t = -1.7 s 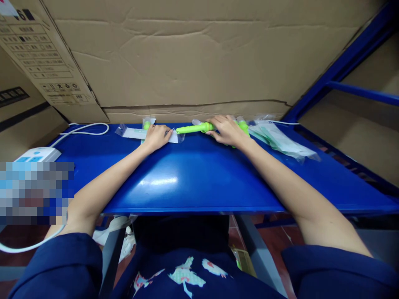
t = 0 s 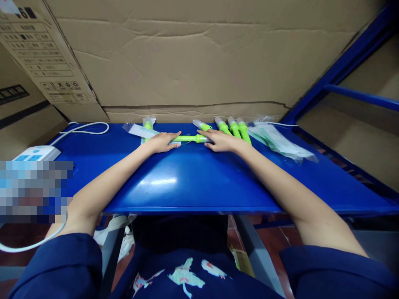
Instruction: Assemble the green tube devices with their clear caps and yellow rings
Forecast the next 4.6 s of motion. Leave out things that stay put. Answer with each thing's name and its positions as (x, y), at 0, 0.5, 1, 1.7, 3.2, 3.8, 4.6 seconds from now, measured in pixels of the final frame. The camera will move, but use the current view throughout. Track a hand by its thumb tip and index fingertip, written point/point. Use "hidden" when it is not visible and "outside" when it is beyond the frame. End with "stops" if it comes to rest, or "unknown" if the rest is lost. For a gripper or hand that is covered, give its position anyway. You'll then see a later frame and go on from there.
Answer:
green tube with clear cap: (191, 139) (188, 138) (186, 139) (183, 137) (183, 137) (184, 135) (186, 131)
clear plastic pouch with paper insert: (150, 134) (150, 134) (150, 133) (150, 133) (155, 133) (159, 128) (159, 129)
left hand: (179, 145)/(181, 132) (179, 145)/(181, 131) (179, 145)/(181, 132) (181, 146)/(181, 129) (183, 147)/(186, 130) (182, 145)/(179, 130) (163, 137)/(177, 126)
right hand: (205, 144)/(195, 131) (203, 141)/(198, 135) (202, 141)/(197, 134) (205, 134)/(199, 134) (202, 140)/(199, 136) (203, 142)/(202, 137) (205, 133)/(204, 133)

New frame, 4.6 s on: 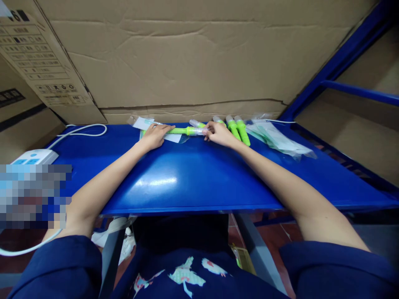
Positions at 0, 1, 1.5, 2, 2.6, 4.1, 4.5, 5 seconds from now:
green tube with clear cap: (185, 131) (183, 132) (179, 134) (177, 138) (170, 140) (183, 162) stops
clear plastic pouch with paper insert: (157, 130) (156, 132) (161, 138) (165, 138) (170, 140) (183, 166) (184, 162) (186, 165)
left hand: (161, 138)/(175, 126) (167, 135)/(173, 127) (175, 139)/(178, 130) (180, 142)/(182, 131) (182, 142)/(184, 134) (188, 145)/(180, 130) (183, 141)/(174, 128) (191, 140)/(183, 128)
right hand: (203, 133)/(203, 132) (197, 126)/(203, 133) (196, 135)/(197, 130) (190, 138)/(196, 134) (189, 142)/(195, 132) (192, 143)/(185, 140) (191, 129)/(188, 126) (185, 138)/(185, 134)

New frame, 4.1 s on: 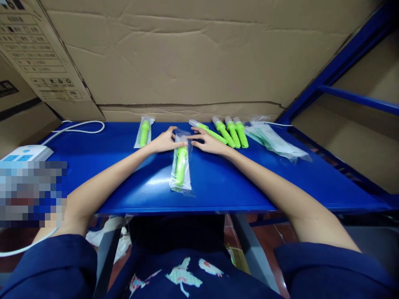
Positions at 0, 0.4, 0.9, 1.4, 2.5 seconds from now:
green tube with clear cap: (181, 162) (181, 163) (182, 162) (186, 161) (190, 161)
clear plastic pouch with paper insert: (181, 165) (182, 162) (184, 165) (188, 165) (192, 164)
left hand: (187, 145)/(179, 130) (182, 141)/(174, 127) (190, 140)/(182, 128) (183, 134)/(183, 130) (186, 129)/(181, 140)
right hand: (191, 143)/(184, 140) (190, 128)/(187, 125) (184, 138)/(184, 133) (187, 138)/(187, 135) (188, 135)/(192, 138)

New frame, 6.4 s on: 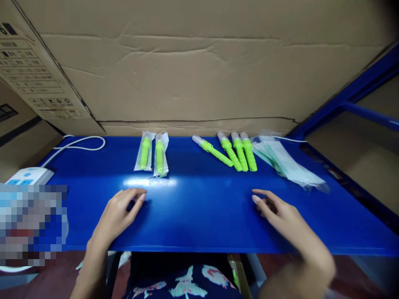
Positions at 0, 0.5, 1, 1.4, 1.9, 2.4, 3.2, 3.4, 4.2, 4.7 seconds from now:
green tube with clear cap: (213, 151) (213, 151) (213, 151) (213, 151) (210, 147) (211, 158) (204, 142) (201, 133) (197, 128) (198, 133)
clear plastic pouch with paper insert: (288, 163) (288, 163) (284, 158) (217, 155) (166, 145) (164, 154) (154, 153) (152, 152) (137, 155) (142, 145)
left hand: (145, 197)/(146, 196) (174, 195)/(174, 195) (181, 189)/(181, 188) (198, 154)/(194, 153) (169, 132)/(168, 128) (172, 142)/(174, 139) (158, 145)/(166, 136) (155, 143)/(164, 139) (172, 156)/(169, 141) (171, 149)/(173, 137)
right hand: (253, 197)/(249, 193) (269, 144)/(289, 145) (275, 146)/(295, 142) (206, 151)/(219, 126) (198, 140)/(204, 136) (199, 147)/(206, 141) (203, 125)/(207, 128) (205, 120)/(211, 122) (203, 119)/(209, 121) (202, 123)/(209, 125)

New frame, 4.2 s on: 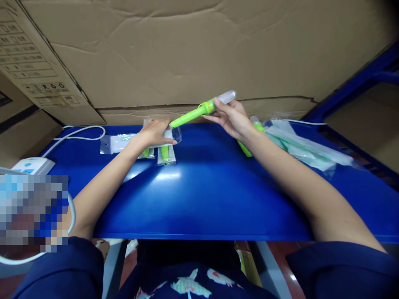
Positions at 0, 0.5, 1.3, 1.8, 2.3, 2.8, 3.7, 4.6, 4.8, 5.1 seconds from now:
green tube with clear cap: (203, 110) (203, 115) (196, 121) (181, 137) (183, 138) (182, 137) (191, 129) (172, 135) stops
clear plastic pouch with paper insert: (138, 142) (143, 131) (149, 136) (150, 139) (150, 139) (152, 141) (167, 133) stops
left hand: (175, 143)/(171, 128) (174, 136)/(176, 123) (179, 136)/(187, 119) (179, 142)/(181, 133) (178, 142)/(180, 135) (177, 142)/(181, 134) (194, 135)/(191, 127) (200, 138)/(199, 132) (195, 144)/(196, 130) (192, 130)/(185, 131)
right hand: (209, 96)/(216, 101) (208, 102)/(215, 105) (208, 108)/(209, 113) (194, 140)/(197, 132) (196, 142)/(197, 134) (196, 141)/(198, 134) (212, 128)/(217, 124) (202, 134)/(199, 133) (200, 135)/(197, 138) (199, 138)/(196, 138)

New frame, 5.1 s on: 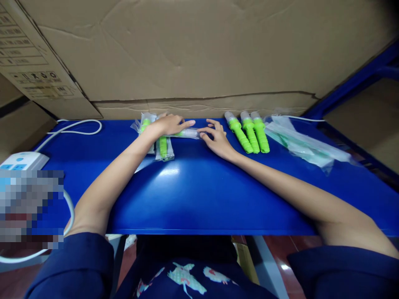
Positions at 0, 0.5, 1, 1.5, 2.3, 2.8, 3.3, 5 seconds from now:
green tube with clear cap: (170, 131) (173, 136) (185, 129) (198, 142) (201, 146) (203, 145) (202, 144) (187, 134)
clear plastic pouch with paper insert: (167, 130) (172, 138) (184, 130) (199, 143) (202, 148) (204, 148) (204, 147) (189, 135)
left hand: (192, 126)/(184, 127) (191, 129)/(183, 129) (191, 96)/(187, 95) (201, 111)/(191, 112) (193, 114)/(196, 113) (192, 102)/(182, 115) (195, 107)/(189, 118) (187, 182)/(184, 183)
right hand: (198, 134)/(195, 133) (200, 132)/(202, 116) (205, 93)/(191, 107) (191, 111)/(196, 117) (196, 120)/(199, 114) (199, 118)/(201, 117) unknown

